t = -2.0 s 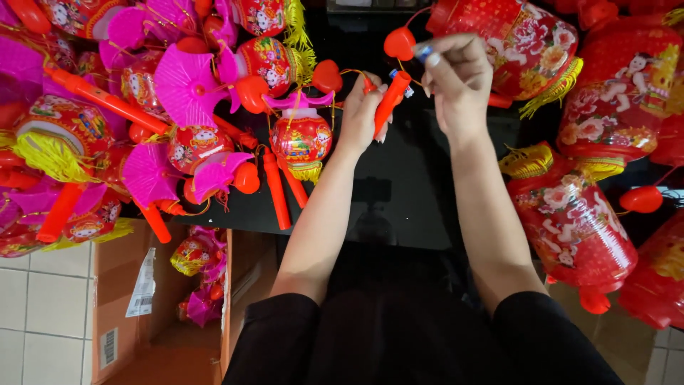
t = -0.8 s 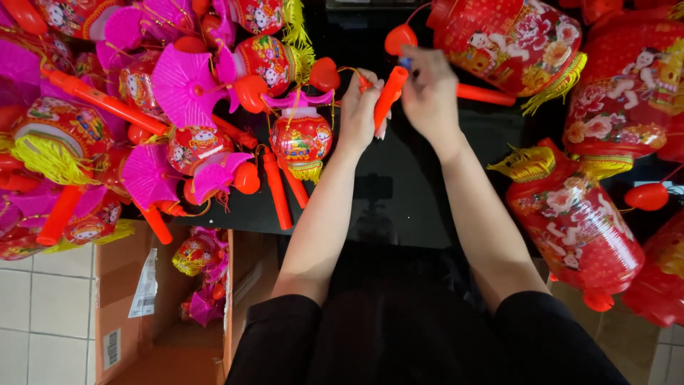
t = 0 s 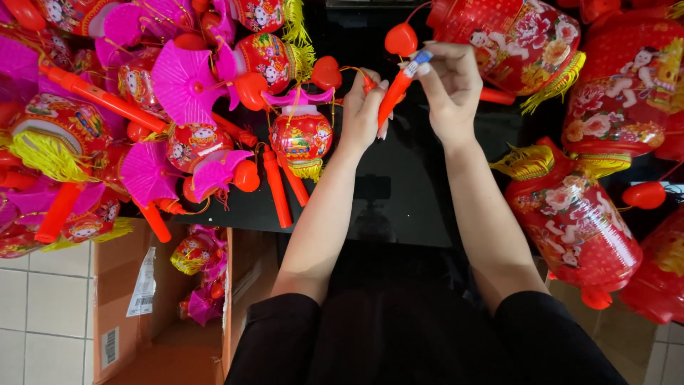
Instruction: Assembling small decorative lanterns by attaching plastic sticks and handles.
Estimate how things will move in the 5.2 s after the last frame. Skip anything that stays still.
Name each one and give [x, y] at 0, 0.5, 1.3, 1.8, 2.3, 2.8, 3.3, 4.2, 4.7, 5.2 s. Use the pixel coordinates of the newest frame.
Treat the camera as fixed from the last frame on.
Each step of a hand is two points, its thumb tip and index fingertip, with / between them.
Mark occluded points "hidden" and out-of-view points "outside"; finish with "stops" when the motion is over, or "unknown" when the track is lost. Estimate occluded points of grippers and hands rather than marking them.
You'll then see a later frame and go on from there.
red plastic lantern handle tube: [393, 96] [387, 93] [395, 97] [406, 95] [398, 88] [398, 93] [398, 96] [402, 108] [402, 97] [400, 108]
blue and white battery: [417, 64] [400, 61] hidden hidden hidden hidden hidden hidden hidden hidden
left hand: [384, 85]/[381, 91] [376, 78]/[376, 88] [383, 70]/[378, 75] [394, 75]/[383, 54] [395, 75]/[384, 57] [396, 76]/[389, 53] [397, 78]/[389, 58] stops
right hand: [422, 66]/[429, 52] [380, 94]/[385, 73] [390, 107]/[395, 84] [400, 105]/[414, 89] [401, 98]/[403, 82] [399, 98]/[399, 89] [392, 103]/[401, 91] [406, 97]/[401, 100] [401, 101]/[412, 92] [395, 108]/[402, 97]

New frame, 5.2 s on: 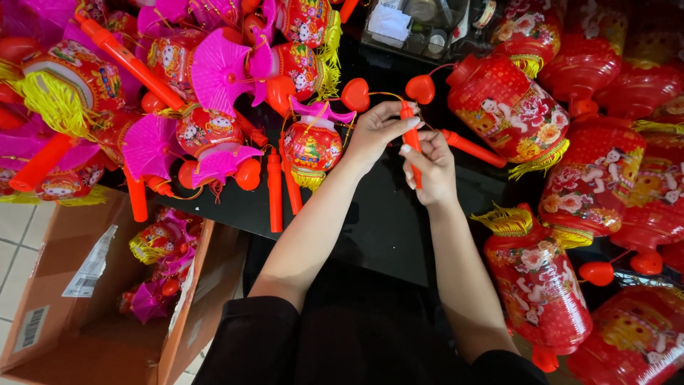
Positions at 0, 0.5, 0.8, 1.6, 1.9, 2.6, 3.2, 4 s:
left hand: [416, 122]/[413, 103] [414, 118]/[413, 103] [414, 121]/[415, 107] [413, 126]/[417, 107] [412, 127]/[412, 112] [414, 128]/[412, 114] [417, 127]/[416, 118] [419, 125]/[414, 121]
right hand: [406, 146]/[414, 138] [424, 137]/[411, 136] [425, 139]/[400, 138] [426, 143]/[403, 144] [418, 142]/[402, 142] [412, 140]/[393, 158] [417, 141]/[398, 144] [417, 143]/[398, 150]

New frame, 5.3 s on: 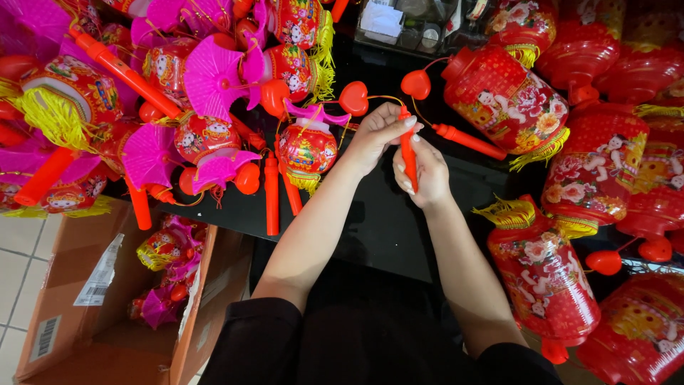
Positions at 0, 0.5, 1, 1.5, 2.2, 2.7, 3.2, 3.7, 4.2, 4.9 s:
right hand: [416, 137]/[398, 146] [415, 138]/[399, 148] [420, 138]/[397, 157] [414, 137]/[400, 153] [412, 138]/[402, 161] [413, 144]/[399, 151] [411, 143]/[396, 143] [411, 141]/[395, 142] [412, 142]/[398, 150] [415, 136]/[402, 130]

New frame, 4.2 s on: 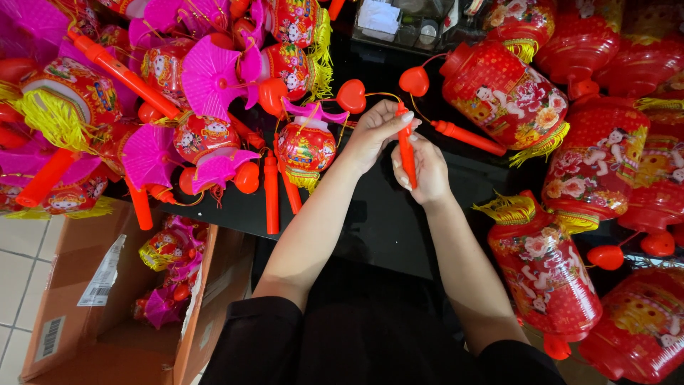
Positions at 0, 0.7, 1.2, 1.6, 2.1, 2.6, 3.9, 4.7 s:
small red lantern with pink roof and yellow tassel: [306, 145] [306, 145] [344, 136] [391, 121] [390, 125] [389, 124] [391, 127] [374, 188]
red plastic lantern handle tube: [406, 149] [411, 141] [447, 123] [465, 129] [459, 130] [450, 132] [447, 132] [422, 193]
left hand: [411, 117]/[408, 112] [414, 123]/[406, 105] [395, 168]/[373, 123] [408, 152]/[384, 94] [381, 129]/[374, 105] [383, 132]/[373, 104] [384, 139]/[376, 111] [354, 204]/[372, 179]
right hand: [412, 140]/[397, 147] [414, 133]/[401, 127] [444, 128]/[450, 113] [478, 124]/[466, 110] [480, 119]/[447, 106] [469, 119]/[437, 108] [462, 121]/[437, 109] [408, 220]/[400, 220]

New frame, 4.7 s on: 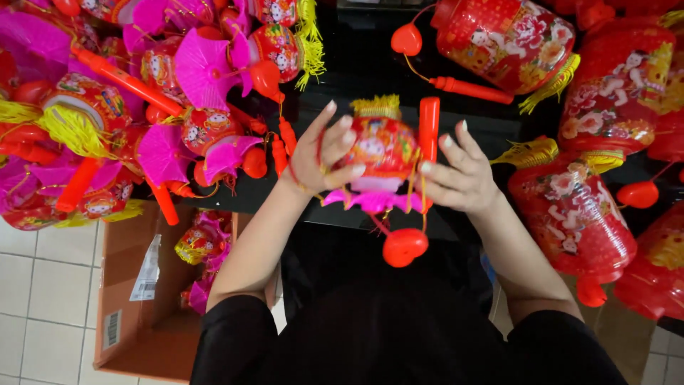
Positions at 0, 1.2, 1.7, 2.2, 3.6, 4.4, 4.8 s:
small red lantern with pink roof and yellow tassel: [376, 150] [338, 95] stops
red plastic lantern handle tube: [427, 150] [436, 111] [434, 111] [416, 93] [427, 88] stops
left hand: [361, 171]/[375, 142] [427, 145]/[407, 107] [429, 79]/[440, 69] [405, 68]/[416, 66] [400, 68]/[413, 60] [394, 66]/[412, 63] [395, 65]/[412, 60]
right hand: [418, 179]/[409, 180] [431, 96]/[419, 92] [431, 97]/[422, 103] [426, 108]/[416, 92] [444, 100]/[450, 112] [439, 110]/[450, 98] [437, 106]/[448, 102]

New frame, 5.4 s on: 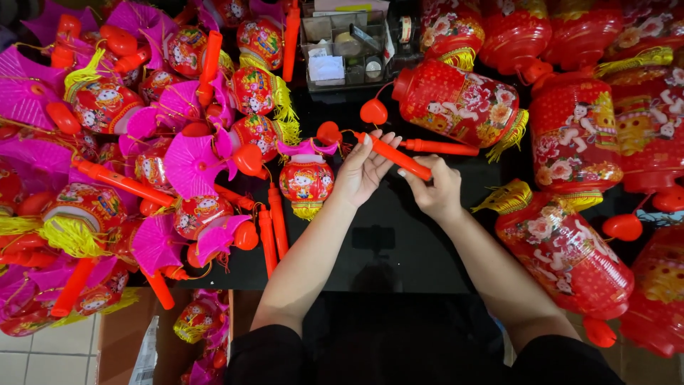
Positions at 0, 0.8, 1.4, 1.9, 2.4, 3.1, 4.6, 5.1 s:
red plastic lantern handle tube: [397, 157] [395, 163] [396, 164] [384, 189] [424, 128] [388, 164] [382, 168] [380, 165]
blue and white battery: hidden hidden hidden hidden [374, 170] hidden [383, 155] [383, 155]
blue and white battery: hidden hidden hidden [369, 156] [378, 182] hidden [396, 162] [396, 162]
left hand: [368, 138]/[381, 130] [368, 138]/[382, 137] [368, 137]/[383, 137] [362, 135]/[377, 140] [379, 140]/[395, 151] [365, 140]/[378, 138] [357, 140]/[364, 126] [353, 139]/[358, 126]
right hand: [401, 169]/[414, 163] [398, 180]/[416, 159] [398, 176]/[409, 164] [385, 197]/[379, 196] [427, 116]/[424, 110] [380, 171]/[388, 149] [380, 183]/[394, 177] [379, 178]/[398, 178]

